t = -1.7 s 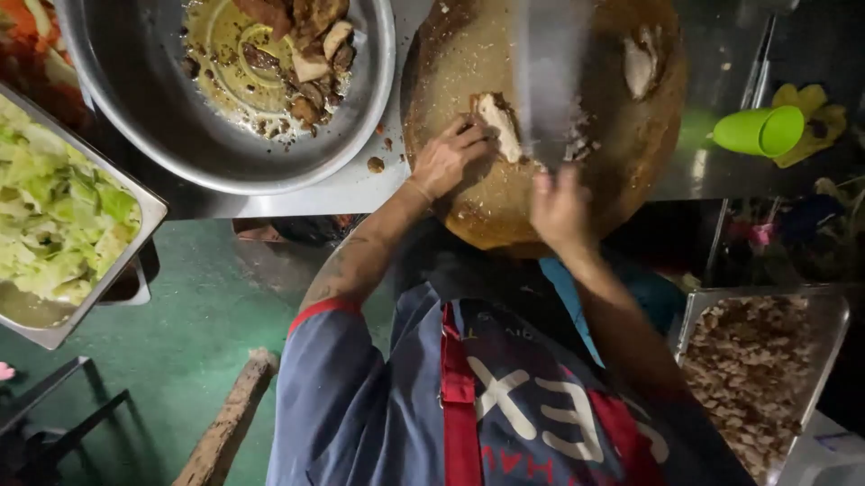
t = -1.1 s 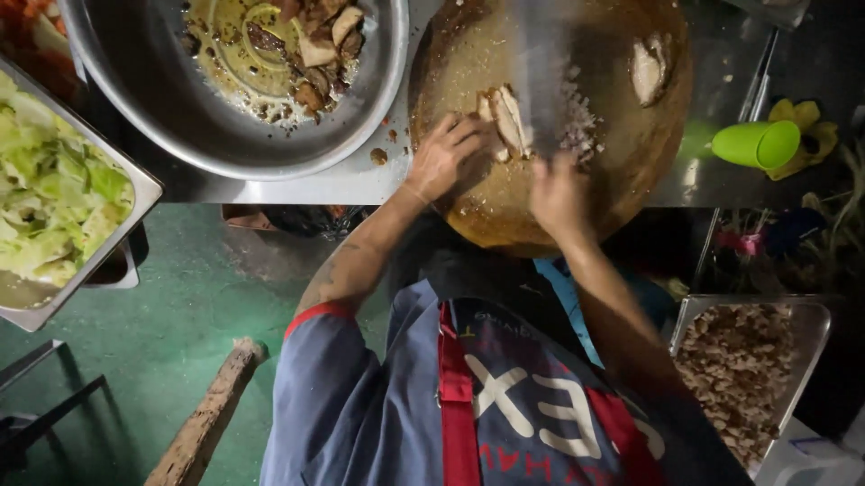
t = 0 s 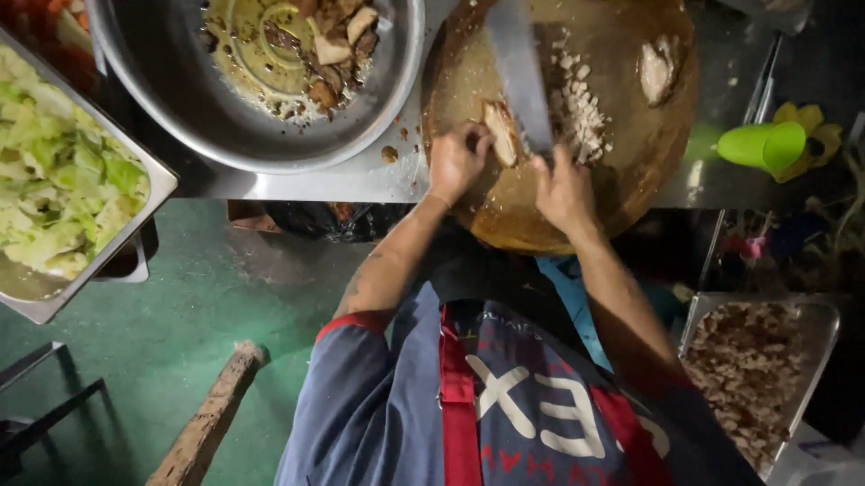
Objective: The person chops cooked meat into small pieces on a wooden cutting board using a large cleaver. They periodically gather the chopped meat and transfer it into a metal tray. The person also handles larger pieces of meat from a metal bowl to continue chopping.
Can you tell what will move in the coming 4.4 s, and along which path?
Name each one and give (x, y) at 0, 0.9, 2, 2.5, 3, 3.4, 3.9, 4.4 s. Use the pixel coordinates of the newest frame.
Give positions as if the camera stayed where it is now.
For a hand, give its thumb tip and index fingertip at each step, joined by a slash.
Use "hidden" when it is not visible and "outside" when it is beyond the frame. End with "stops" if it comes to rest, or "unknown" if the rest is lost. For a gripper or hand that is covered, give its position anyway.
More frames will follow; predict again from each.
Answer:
large steel cleaver: (520, 74) (610, 92) (574, 75) (548, 92) (591, 81) (589, 81) (534, 106) (550, 93)
strip of cooked white meat: (500, 132) (524, 129) (547, 131) (535, 121) (532, 117) (532, 123) (518, 133) (523, 137)
left hand: (492, 140)/(489, 136) (483, 168)/(563, 118) (541, 159)/(542, 143) (542, 151)/(538, 135) (536, 165)/(535, 146) (513, 147)/(506, 121) (532, 168)/(524, 158) (521, 165)/(519, 154)
right hand: (537, 161)/(548, 154) (598, 176)/(610, 177) (583, 163)/(593, 158) (563, 163)/(574, 158) (584, 159)/(600, 144) (575, 157)/(596, 146) (548, 176)/(562, 165) (559, 168)/(569, 168)

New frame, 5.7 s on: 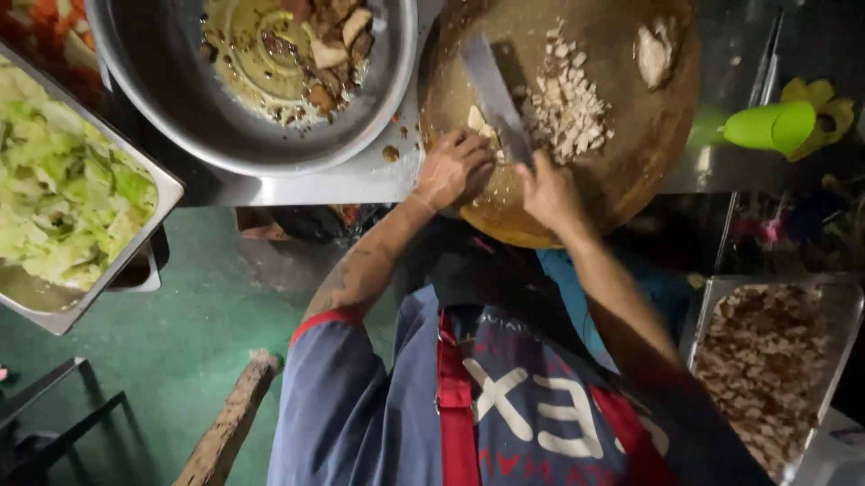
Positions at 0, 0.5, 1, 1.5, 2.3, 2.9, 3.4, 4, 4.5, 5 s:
large steel cleaver: (496, 100) (488, 106) (471, 113) (485, 113) (567, 68) (625, 17) (618, 84) (448, 114) (561, 124) (546, 100)
strip of cooked white meat: (482, 131) (478, 134) (465, 146) (484, 148) hidden hidden hidden hidden hidden hidden
oval chunk of pale meat: (655, 54) (655, 54) (655, 54) (655, 54) (655, 54) (655, 54) (667, 57) (624, 65) (592, 71) (507, 122)
pile of chopped meat: (568, 105) (568, 105) (568, 105) (568, 105) (549, 101) (574, 105) (588, 98) stops
left hand: (494, 161)/(490, 159) (484, 164)/(477, 169) (474, 168)/(467, 173) (485, 160)/(485, 152) (522, 213)/(488, 125) (567, 73)/(532, 14) (721, 49)/(745, 23) (686, 57)/(734, 48) (603, 80)/(627, 25) (504, 151)/(509, 137)
right hand: (519, 169)/(529, 163) (502, 177)/(516, 170) (493, 185)/(507, 175) (512, 183)/(526, 173) (575, 140)/(587, 143) (625, 117)/(630, 119) (611, 145)/(615, 145) (510, 208)/(513, 193) (565, 163)/(574, 157) (563, 176)/(574, 165)

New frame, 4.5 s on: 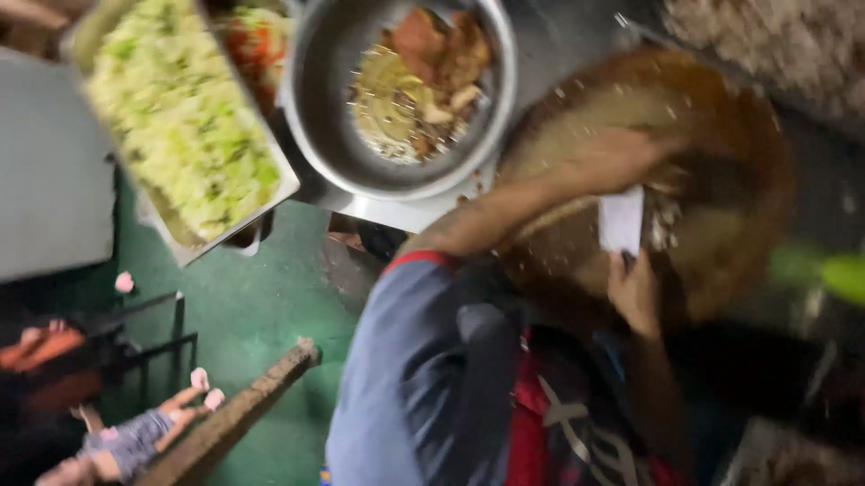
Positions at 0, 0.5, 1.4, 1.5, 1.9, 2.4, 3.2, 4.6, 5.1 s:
large steel cleaver: (620, 216) (608, 191) (595, 143) (595, 152) (562, 176) (613, 147) (560, 170) (744, 191) (699, 182)
oval chunk of pale meat: (662, 175) (571, 200) (585, 196) (580, 200) (565, 208) (582, 202) (559, 223) (584, 199) (578, 213)
left hand: (661, 187)/(691, 145) (552, 224)/(561, 213) (556, 206)/(557, 204) (556, 211)/(558, 205) (546, 195)/(544, 183) (554, 199)/(546, 191) (556, 206)/(550, 193) (589, 189)/(605, 162) (578, 222)/(574, 193)
right hand: (614, 252)/(627, 249) (607, 263)/(622, 256) (599, 231)/(612, 230) (591, 232)/(604, 231) (572, 238)/(589, 233) (602, 231)/(615, 229) (574, 231)/(588, 230) (701, 243)/(722, 238) (641, 239)/(646, 243)

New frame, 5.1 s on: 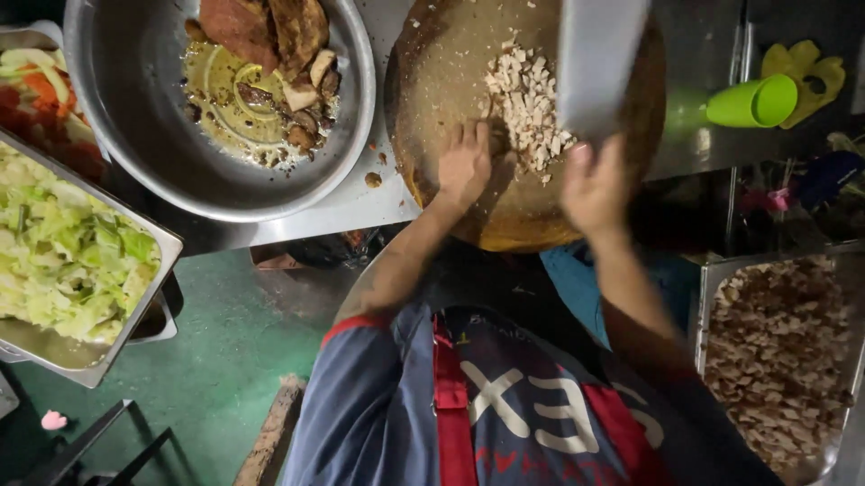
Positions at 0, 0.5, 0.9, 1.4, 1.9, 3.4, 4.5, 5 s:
large steel cleaver: (597, 65) (507, 84) (513, 80) (498, 79) (513, 78) (460, 105) (447, 127) (454, 122)
oval chunk of pale meat: (495, 142) (485, 136) (480, 143) (483, 136) (479, 133) (456, 142) (445, 161) hidden
left hand: (499, 152)/(484, 125) (488, 174)/(486, 150) (476, 181)/(475, 157) (487, 158)/(480, 132) (478, 177)/(473, 152) (455, 173)/(454, 170) (445, 178)/(450, 175) (467, 192)/(437, 146)
right hand: (566, 145)/(571, 146) (521, 176)/(532, 164) (523, 165)/(536, 162) (518, 148)/(530, 137) (515, 156)/(525, 148) (490, 176)/(502, 166) (478, 188)/(492, 177) (492, 186)/(505, 172)

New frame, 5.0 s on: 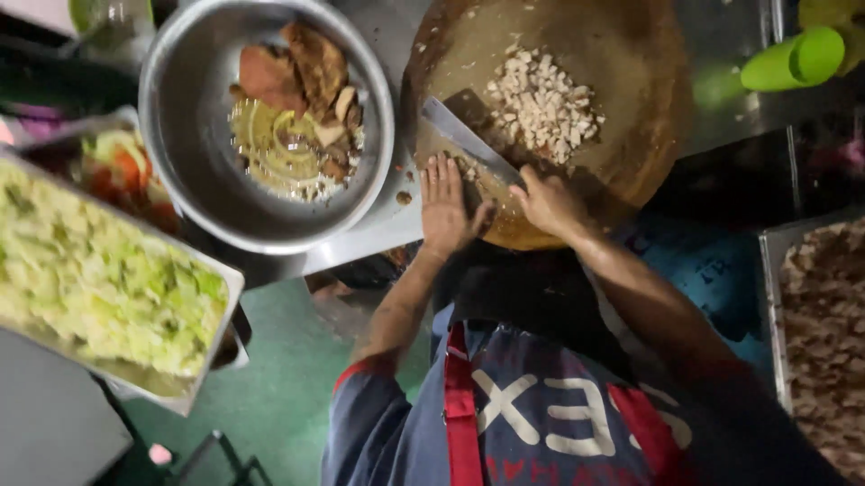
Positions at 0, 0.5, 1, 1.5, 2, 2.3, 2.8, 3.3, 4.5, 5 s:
large steel cleaver: (468, 139) (625, 83) (599, 124) (555, 150) (571, 133) (592, 34) outside (633, 63) (629, 157) (526, 174)
pile of chopped meat: (545, 103) (566, 92) (563, 96) (555, 97) (567, 73) outside outside outside hidden hidden
left hand: (489, 203)/(454, 163) (549, 144)/(523, 88) (579, 174)/(547, 78) (588, 140)/(574, 91) (615, 107)/(602, 57) outside outside (576, 23)/outside (559, 198)/(574, 116) (560, 181)/(540, 135)
right hand: (513, 193)/(524, 177) (624, 163)/(626, 173) (596, 186)/(612, 176) (553, 204)/(558, 188) (570, 194)/(575, 180) (588, 111)/(594, 93) (612, 46)/(614, 30) (637, 132)/(651, 117) (623, 217)/(644, 196) (539, 235)/(553, 207)

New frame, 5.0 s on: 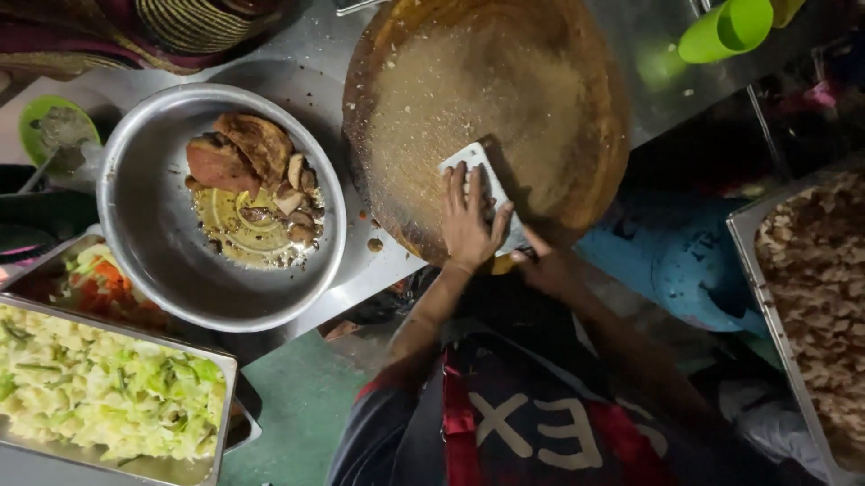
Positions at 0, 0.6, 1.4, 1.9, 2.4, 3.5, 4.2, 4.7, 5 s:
large steel cleaver: (482, 196) (520, 150) (587, 108) (561, 135) (561, 171) (574, 173) (575, 164) (538, 149) (505, 102)
reddish-brown piece of roast meat: (220, 163) (220, 163) (220, 163) (220, 163) (205, 156) (284, 228) (459, 170) (467, 175) (473, 171)
left hand: (509, 204)/(478, 166) (384, 39)/(391, 25) outside (239, 183)/(211, 189) (231, 134)/(180, 161) (296, 222)/(246, 217) (438, 165)/(422, 149) (461, 182)/(435, 163) (470, 178)/(441, 165)
right hand: (508, 253)/(517, 222) (558, 223)/(564, 189) (591, 197)/(608, 151) (570, 205)/(581, 185) (565, 244)/(579, 227) (584, 238)/(603, 212) (591, 228)/(602, 211) (570, 220)/(580, 198) (550, 196)/(561, 171)

